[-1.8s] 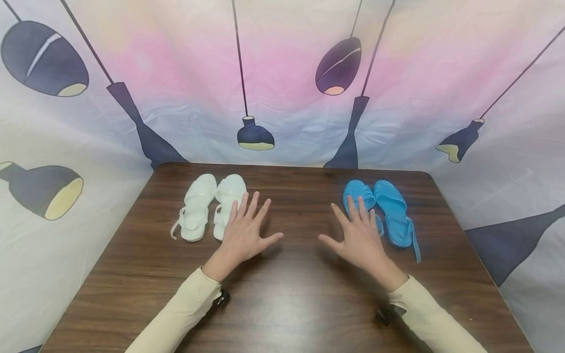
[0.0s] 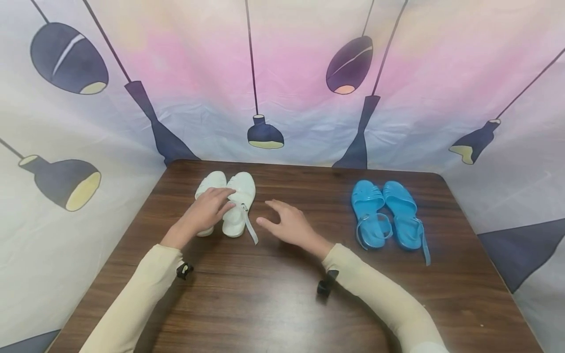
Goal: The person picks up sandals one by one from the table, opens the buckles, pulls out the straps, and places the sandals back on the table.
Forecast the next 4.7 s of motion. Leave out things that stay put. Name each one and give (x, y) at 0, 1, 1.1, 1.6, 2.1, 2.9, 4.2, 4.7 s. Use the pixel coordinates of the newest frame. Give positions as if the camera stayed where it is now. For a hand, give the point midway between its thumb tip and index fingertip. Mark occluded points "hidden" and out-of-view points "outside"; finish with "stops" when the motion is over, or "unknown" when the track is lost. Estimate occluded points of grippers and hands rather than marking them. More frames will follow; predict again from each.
white sandal: (238, 203) (237, 204) (238, 204) (239, 204) (246, 206) (275, 211) (302, 235) (302, 235)
left hand: (227, 198) (223, 203) (222, 203) (226, 202) (234, 198) (262, 209) (290, 238) (292, 237)
right hand: (255, 210) (233, 209) (233, 209) (234, 211) (244, 208) (274, 215) (302, 244) (304, 244)

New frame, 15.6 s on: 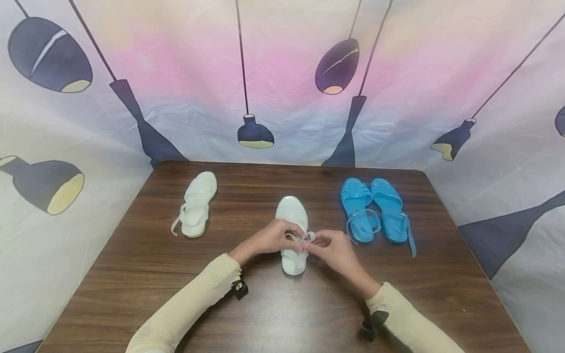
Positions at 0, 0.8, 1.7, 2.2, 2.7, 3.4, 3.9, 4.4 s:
left hand: (297, 247) (297, 249) (295, 248) (296, 247) (297, 245) (291, 238) (288, 237) (292, 239)
right hand: (299, 245) (298, 243) (301, 238) (315, 244) (320, 262) (301, 241) (296, 242) (294, 243)

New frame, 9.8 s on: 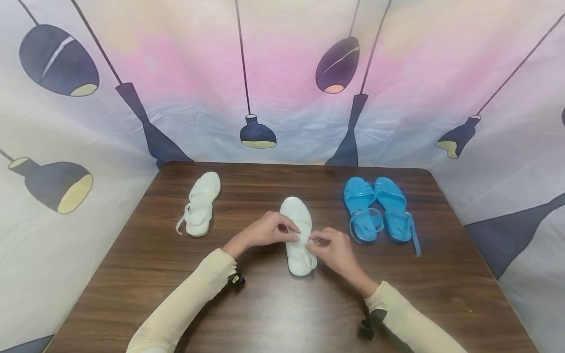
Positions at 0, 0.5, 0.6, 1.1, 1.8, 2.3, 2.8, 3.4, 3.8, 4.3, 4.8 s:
white sandal: (299, 235) (299, 235) (299, 235) (300, 236) (301, 236) (301, 236) (300, 236) (299, 236) (296, 233) (287, 220) (268, 209)
left hand: (291, 238) (289, 239) (287, 239) (279, 227) (301, 222) (283, 226) (286, 247) (286, 249) (283, 245) (274, 231) (254, 218)
right hand: (301, 243) (301, 243) (301, 243) (302, 244) (307, 240) (306, 242) (304, 242) (301, 245) (297, 242) (289, 229) (270, 215)

